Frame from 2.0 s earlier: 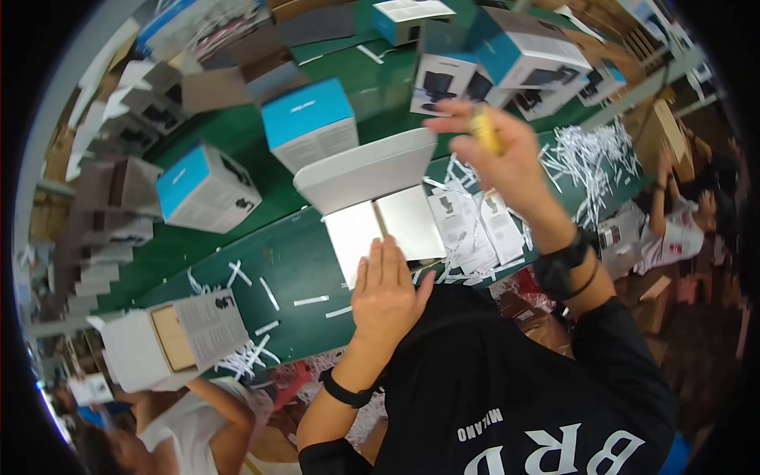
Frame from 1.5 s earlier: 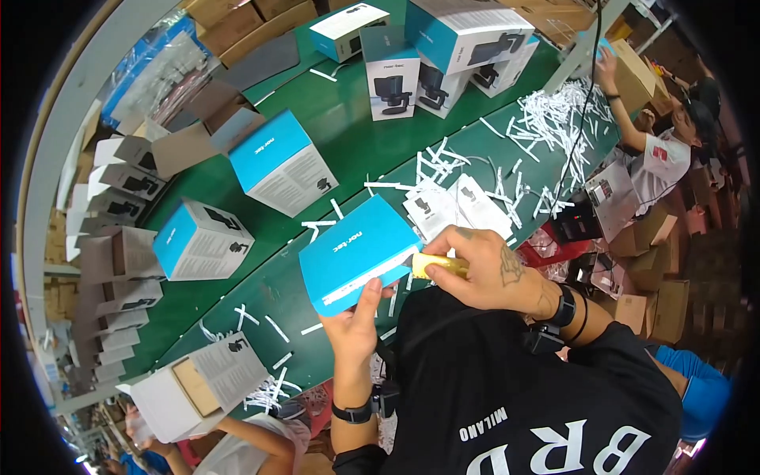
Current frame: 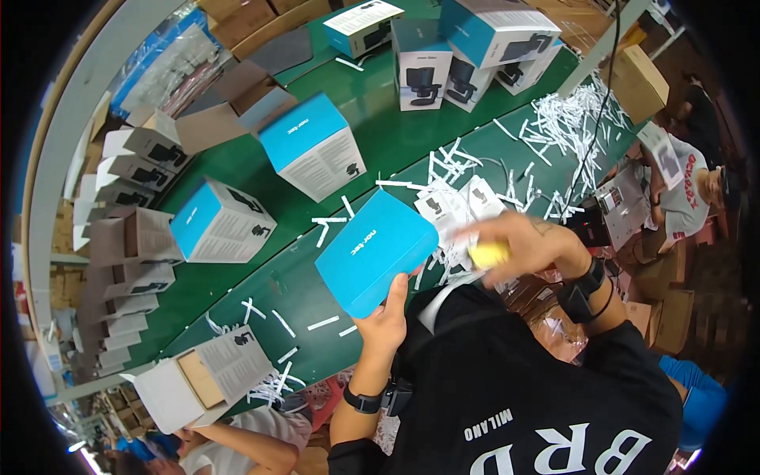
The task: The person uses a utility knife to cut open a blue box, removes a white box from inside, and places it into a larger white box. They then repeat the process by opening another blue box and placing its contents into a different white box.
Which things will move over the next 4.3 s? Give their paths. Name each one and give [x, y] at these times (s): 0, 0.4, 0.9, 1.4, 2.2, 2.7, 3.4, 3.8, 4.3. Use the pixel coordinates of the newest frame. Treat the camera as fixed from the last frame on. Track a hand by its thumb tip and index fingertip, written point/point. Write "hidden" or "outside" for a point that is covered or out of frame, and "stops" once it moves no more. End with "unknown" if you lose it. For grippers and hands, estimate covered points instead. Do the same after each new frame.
yellow utility knife: [487, 254] [441, 245] [442, 269] [441, 292] [519, 150] [451, 74] [438, 82] hidden hidden
blue and white product box: [376, 253] [374, 257] [371, 254] [380, 256] [400, 203] [425, 35] [408, 53] hidden hidden
left hand: [394, 275]/[381, 258] [392, 295]/[382, 283] [372, 304]/[356, 283] [392, 296]/[378, 270] [372, 249]/[319, 203] [378, 64]/[355, 76] [403, 64]/[374, 55] [430, 82]/[408, 69] [411, 101]/[398, 84]
right hand: [486, 288]/[458, 259] [424, 265]/[421, 238] [428, 278]/[432, 261] [425, 282]/[432, 274] [494, 151]/[491, 144] [436, 73]/[460, 63] [420, 79]/[434, 62] [442, 69]/[436, 71] [418, 86]/[408, 85]

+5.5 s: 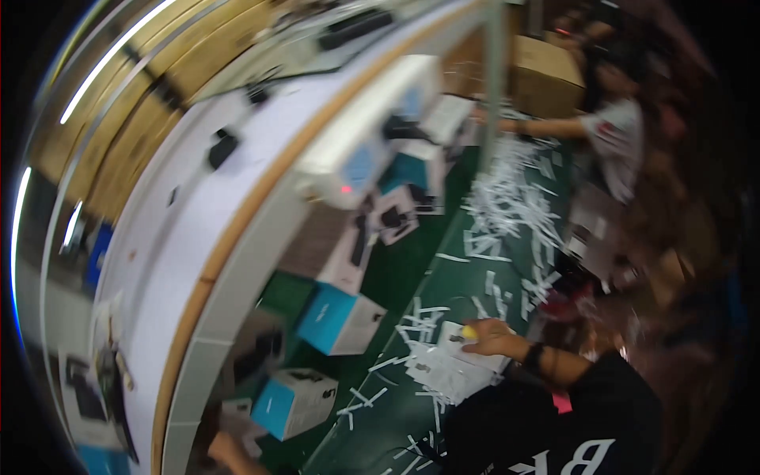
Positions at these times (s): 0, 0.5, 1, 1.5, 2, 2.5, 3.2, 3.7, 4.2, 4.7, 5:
yellow utility knife: [469, 332] [468, 329] [477, 330] outside outside [377, 449] [389, 441] [393, 460] outside [378, 474] [368, 473]
blue and white product box: hidden [380, 448] [379, 439] outside outside outside outside outside outside outside outside
white instruction leaflet: [452, 341] [454, 337] [472, 350] outside outside hidden hidden hidden hidden hidden hidden
left hand: [215, 449]/[215, 444] [356, 462]/[348, 464] outside outside outside outside unknown
right hand: [464, 351]/[467, 330] [463, 349]/[470, 328] [471, 350]/[479, 336] outside outside [381, 457]/[376, 438] [389, 446]/[387, 435] [398, 467]/[387, 457] outside outside/[366, 474] outside/[361, 474]

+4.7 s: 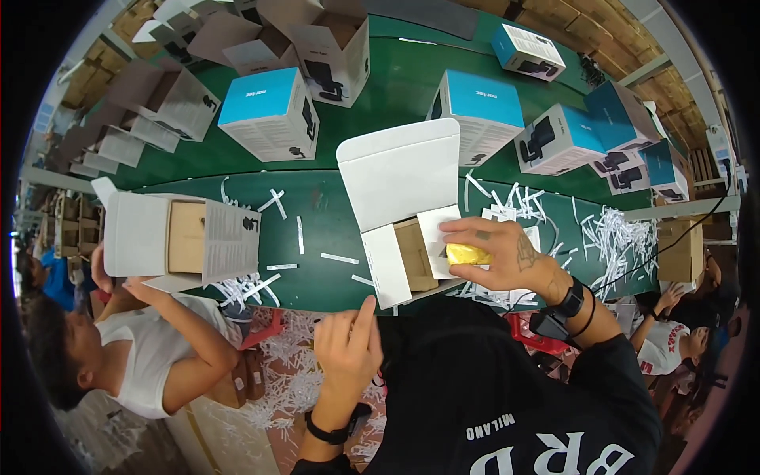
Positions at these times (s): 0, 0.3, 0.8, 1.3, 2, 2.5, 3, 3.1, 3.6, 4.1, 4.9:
yellow utility knife: [465, 254] [455, 241] [395, 253] [366, 259] [460, 158] [404, 261] [435, 300] [430, 299] [420, 293] [422, 291] [485, 282]
blue and white product box: [411, 237] [405, 230] [402, 233] [397, 224] [391, 220] [379, 239] [397, 254] [389, 255] [380, 256] [377, 260] [395, 268]
left hand: [378, 324]/[375, 309] [433, 285]/[431, 265] [434, 297]/[432, 285] [426, 295]/[426, 287] [417, 293]/[417, 277] [346, 250]/[374, 251] [391, 281]/[405, 252] [392, 284]/[408, 251] [390, 293]/[408, 268] [384, 295]/[396, 265] [405, 310]/[401, 287]
right hand: [457, 269]/[450, 241] [449, 260]/[442, 235] [391, 268]/[386, 245] [363, 276]/[357, 252] [449, 165]/[451, 152] [391, 273]/[408, 269] [421, 302]/[441, 298] [416, 301]/[438, 297] [404, 295]/[427, 291] [395, 295]/[426, 269] [469, 300]/[473, 255]

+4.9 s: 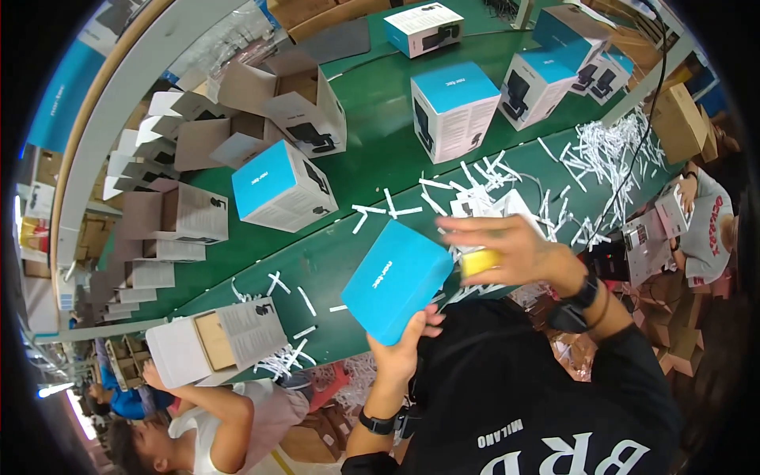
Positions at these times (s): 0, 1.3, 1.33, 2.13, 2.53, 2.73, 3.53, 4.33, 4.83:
yellow utility knife: [480, 261] [461, 295] [462, 296] [472, 251] [550, 224] [528, 219] [535, 237] [530, 233] [536, 220]
blue and white product box: [398, 283] [393, 281] [392, 278] [415, 260] [528, 73] [573, 47] stops
blue and white product box: [306, 109] [306, 109] [306, 109] [306, 109] [306, 109] [306, 109] [306, 109] [382, 90] [438, 197]
white instruction leaflet: hidden hidden hidden hidden [547, 211] [547, 211] [529, 213] [526, 230] [522, 234]
left hand: [423, 314]/[415, 296] [421, 319]/[404, 286] [426, 318]/[409, 283] [387, 317]/[370, 246] [450, 110]/[430, 96] [517, 49]/[511, 57] [448, 127]/[412, 103] [383, 55]/[378, 49] [431, 266]/[431, 258]
right hand: [475, 283]/[455, 244] [456, 284]/[443, 278] [457, 285]/[443, 280] [462, 262]/[460, 246] [538, 227]/[541, 224] [522, 221]/[526, 219] [526, 245]/[525, 240] [520, 240]/[530, 223] [532, 232]/[537, 224]

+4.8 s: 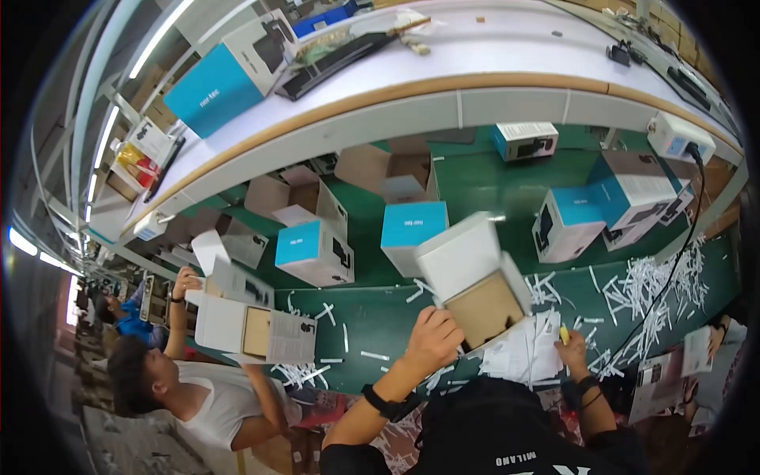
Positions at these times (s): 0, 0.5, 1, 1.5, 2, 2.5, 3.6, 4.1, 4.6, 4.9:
yellow utility knife: [564, 335] [589, 322] [416, 376] [482, 343] [486, 338] [495, 342] [428, 353] [420, 355] [468, 339] [381, 380]
blue and white product box: [479, 297] [439, 333] [441, 329] [433, 333] [435, 331] [437, 336] [443, 336] [446, 340] [441, 339] [434, 333]
white instruction leaflet: [545, 344] [547, 334] [395, 362] hidden hidden hidden hidden hidden hidden hidden
white tape backing strip: hidden hidden hidden hidden hidden hidden hidden hidden [463, 330] [361, 376]
left hand: [454, 346]/[455, 341] [398, 378]/[400, 378] [397, 376]/[390, 383] [456, 382]/[447, 352] [450, 384]/[456, 354] [451, 386]/[457, 357] [454, 392]/[460, 379] [454, 396]/[461, 385] [452, 395]/[459, 379] [448, 402]/[453, 388]
right hand: [556, 344]/[564, 339] [565, 333]/[574, 332] [414, 375]/[415, 356] [473, 344]/[484, 332] [479, 350]/[490, 333] [491, 349]/[497, 338] [429, 363]/[433, 349] [413, 363]/[422, 350] [437, 369]/[439, 357] [391, 391]/[391, 378]

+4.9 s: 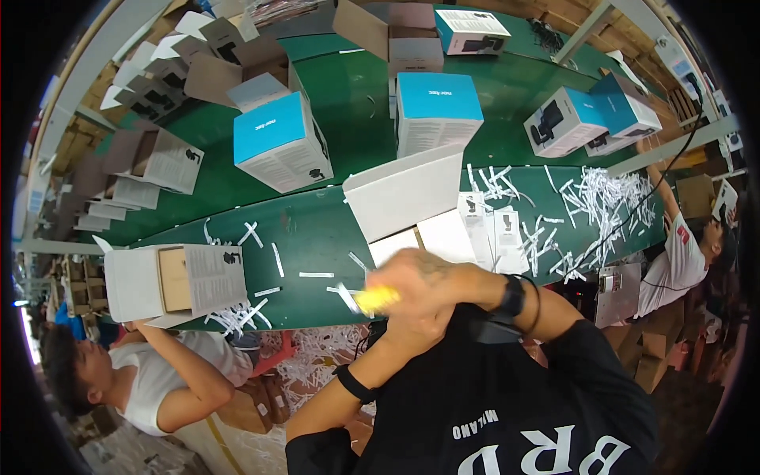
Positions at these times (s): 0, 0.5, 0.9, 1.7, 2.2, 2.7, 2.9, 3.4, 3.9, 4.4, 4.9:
yellow utility knife: [376, 298] [477, 225] [510, 264] [499, 257] [491, 253] [558, 239] [515, 257] [508, 278] [505, 290] [491, 295] [571, 247]
blue and white product box: [416, 232] [439, 255] [445, 251] [454, 248] [442, 255] [457, 256] [457, 257] [448, 262] [449, 260] [455, 254] [517, 202]
white tape backing strip: [348, 298] [462, 237] [481, 267] [472, 251] [468, 255] [545, 239] [506, 281] [502, 300] [502, 310] [488, 309] [568, 241]
left hand: [448, 313]/[452, 295] [426, 264]/[432, 248] [438, 268]/[441, 246] [455, 268]/[458, 243] [436, 274]/[439, 255] [457, 290]/[458, 270] [460, 300]/[457, 279] [454, 342]/[459, 317] [451, 317]/[446, 277] [457, 295]/[465, 237] [500, 229]/[479, 140]
right hand: [394, 311]/[389, 294] [481, 231]/[469, 209] [505, 273]/[516, 258] [483, 264]/[498, 252] [476, 257]/[495, 242] [538, 241]/[545, 217] [501, 273]/[500, 243] [496, 277]/[495, 265] [492, 285]/[490, 271] [475, 288]/[477, 274] [549, 238]/[555, 225]

